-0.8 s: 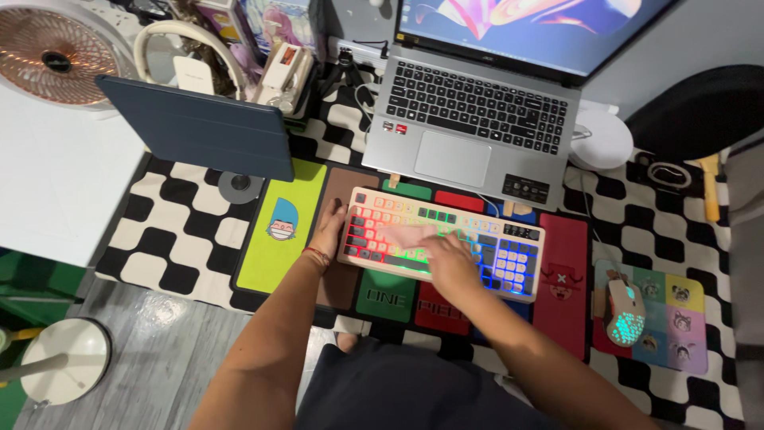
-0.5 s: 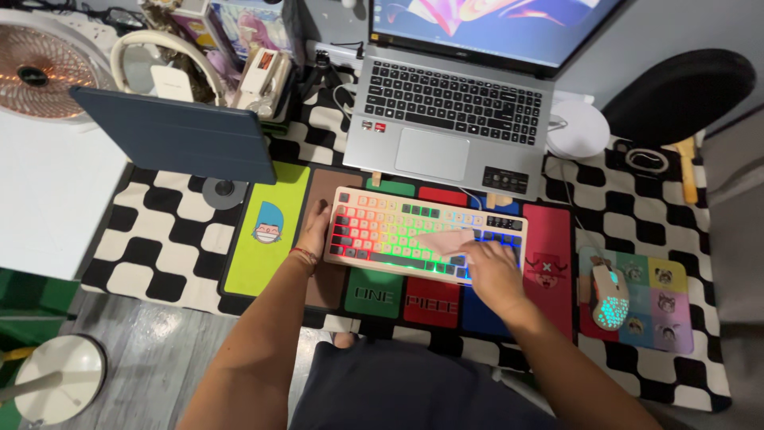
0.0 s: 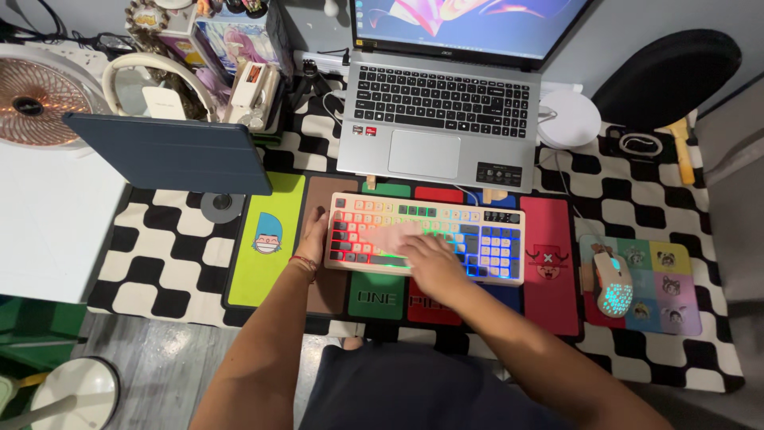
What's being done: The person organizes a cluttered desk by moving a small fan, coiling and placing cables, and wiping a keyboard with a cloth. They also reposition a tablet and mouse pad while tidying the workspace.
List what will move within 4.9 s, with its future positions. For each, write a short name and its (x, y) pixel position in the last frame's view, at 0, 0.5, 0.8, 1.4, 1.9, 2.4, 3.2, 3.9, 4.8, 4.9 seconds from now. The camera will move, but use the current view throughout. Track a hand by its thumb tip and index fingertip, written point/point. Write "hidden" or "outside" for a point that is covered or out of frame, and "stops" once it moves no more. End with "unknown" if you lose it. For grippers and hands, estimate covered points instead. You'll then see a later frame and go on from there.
pale pink cloth: (396, 238) (355, 227) (368, 243) (488, 235) (424, 235) (472, 247) (401, 247) (395, 249) (355, 259) (389, 261)
left hand: (323, 216)/(317, 207) (323, 216)/(316, 208) (322, 215)/(317, 207) (325, 216)/(317, 208) (374, 249)/(353, 214) (362, 265)/(341, 231) (331, 278)/(324, 245) (324, 284)/(324, 244) stops
right hand: (415, 267)/(401, 249) (357, 261)/(341, 243) (402, 267)/(385, 253) (505, 272)/(501, 246) (444, 274)/(429, 245) (497, 283)/(485, 254) (400, 291)/(396, 259) (397, 287)/(391, 262) (373, 299)/(356, 272) (402, 303)/(386, 274)

